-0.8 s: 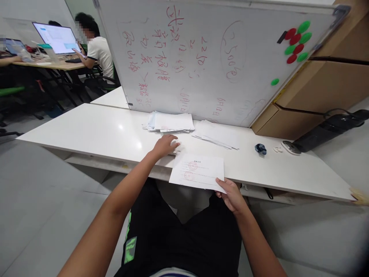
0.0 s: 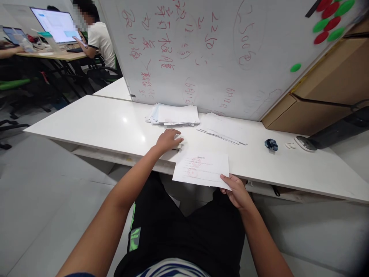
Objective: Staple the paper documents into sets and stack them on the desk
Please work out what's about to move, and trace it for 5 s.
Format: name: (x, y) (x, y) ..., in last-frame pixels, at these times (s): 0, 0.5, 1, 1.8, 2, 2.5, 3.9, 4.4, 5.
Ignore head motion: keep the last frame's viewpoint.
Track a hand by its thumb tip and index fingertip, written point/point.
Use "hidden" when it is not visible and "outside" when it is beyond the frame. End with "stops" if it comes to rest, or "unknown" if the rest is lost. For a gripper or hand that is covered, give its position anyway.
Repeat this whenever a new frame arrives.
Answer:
paper set with red stamps: (202, 168) (202, 168) (201, 167) (217, 175) (215, 175) (212, 129) (178, 111) stops
beige stapler: (172, 144) (173, 144) (175, 143) (174, 144) (174, 145) (172, 144) (178, 133) stops
left hand: (182, 139)/(181, 135) (182, 139)/(181, 136) (184, 140)/(181, 137) (182, 134)/(180, 136) (182, 134)/(181, 136) (181, 133)/(179, 136) (181, 124)/(179, 129) (180, 124)/(179, 130) (178, 124)/(179, 131)
right hand: (220, 174)/(219, 178) (220, 174)/(219, 177) (220, 175)/(218, 177) (236, 183)/(234, 182) (233, 181)/(231, 181) (224, 138)/(227, 142) (220, 133)/(217, 132) (220, 133)/(217, 135) (217, 133)/(218, 129)

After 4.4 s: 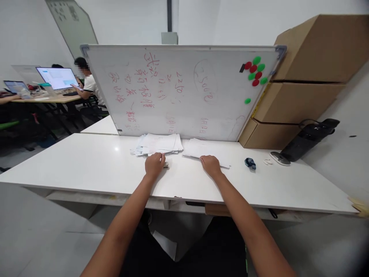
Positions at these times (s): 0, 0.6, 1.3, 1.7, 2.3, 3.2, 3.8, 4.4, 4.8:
white printed paper set: (208, 150) (208, 150) (208, 150) (208, 150) (206, 152) (199, 173) (200, 196) (182, 198) (182, 198)
left hand: (163, 155)/(163, 160) (160, 156)/(163, 161) (160, 154)/(161, 160) (159, 154)/(161, 161) (160, 154)/(161, 161) (193, 212)/(194, 194) (174, 206)/(184, 202) (190, 224)/(190, 197) (194, 225)/(193, 200)
right hand: (202, 159)/(201, 160) (200, 159)/(201, 155) (199, 160)/(202, 156) (199, 159)/(202, 156) (203, 157)/(202, 159) (212, 202)/(205, 192) (228, 214)/(218, 215) (203, 215)/(204, 226) (200, 217)/(204, 227)

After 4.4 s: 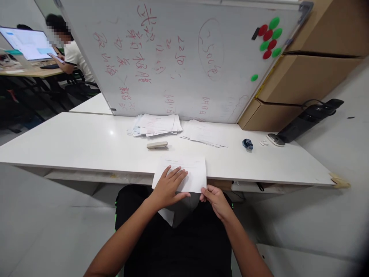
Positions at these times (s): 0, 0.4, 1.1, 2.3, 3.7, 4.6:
white printed paper set: (182, 174) (182, 174) (179, 162) (169, 166) (190, 163) (192, 157)
left hand: (190, 195)/(190, 173) (194, 196)/(193, 176) (159, 159)/(161, 162) (136, 156)/(136, 169) (169, 167)/(173, 162) (174, 159)/(176, 160)
right hand: (202, 188)/(202, 197) (199, 189)/(202, 198) (199, 189)/(196, 198) (202, 195)/(203, 205) (202, 176)/(200, 173) (198, 163)/(201, 157)

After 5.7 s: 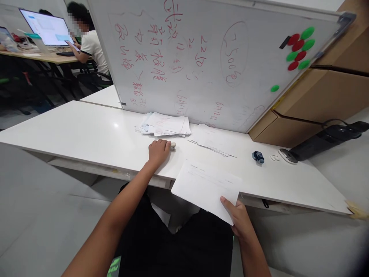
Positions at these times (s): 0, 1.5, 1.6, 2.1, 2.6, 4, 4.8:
white printed paper set: (206, 189) (193, 170) (192, 170) (194, 170) (195, 178) (168, 122) (168, 122)
right hand: (221, 196)/(219, 194) (206, 175)/(204, 174) (205, 175)/(204, 174) (205, 176)/(204, 174) (208, 184)/(207, 181) (179, 124)/(185, 120) (204, 147)/(206, 142)

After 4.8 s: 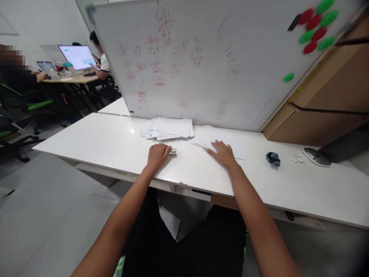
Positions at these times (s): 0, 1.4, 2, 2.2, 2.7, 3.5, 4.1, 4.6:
white printed paper set: (218, 142) (202, 139) (203, 135) (205, 135) (205, 136) (215, 124) (208, 127) (208, 126)
left hand: (170, 147)/(169, 151) (187, 135)/(189, 135) (187, 136)/(188, 135) (188, 136)/(189, 136) (187, 136)/(189, 136) (198, 140)/(197, 137) (203, 144)/(202, 147) (202, 144)/(201, 147)

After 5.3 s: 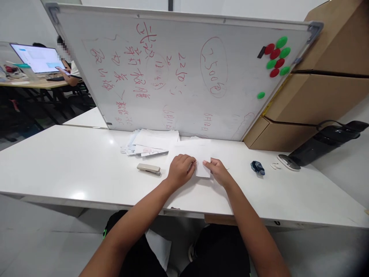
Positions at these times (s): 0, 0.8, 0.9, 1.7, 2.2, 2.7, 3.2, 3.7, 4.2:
white printed paper set: (193, 158) (193, 226) (186, 230) (184, 224) (185, 221) (185, 223) (184, 205) (176, 198) (173, 196)
left hand: (195, 164)/(196, 164) (181, 225)/(178, 228) (169, 216)/(168, 218) (171, 227)/(179, 212) (188, 250)/(200, 227) (197, 270)/(199, 227) (158, 154)/(156, 147) (158, 156)/(157, 149) (159, 158)/(158, 151)
right hand: (203, 161)/(201, 165) (209, 233)/(201, 235) (209, 240)/(200, 238) (204, 232)/(200, 235) (215, 226)/(199, 213) (204, 235)/(199, 223) (204, 216)/(200, 207) (190, 205)/(190, 204) (188, 204)/(188, 200)

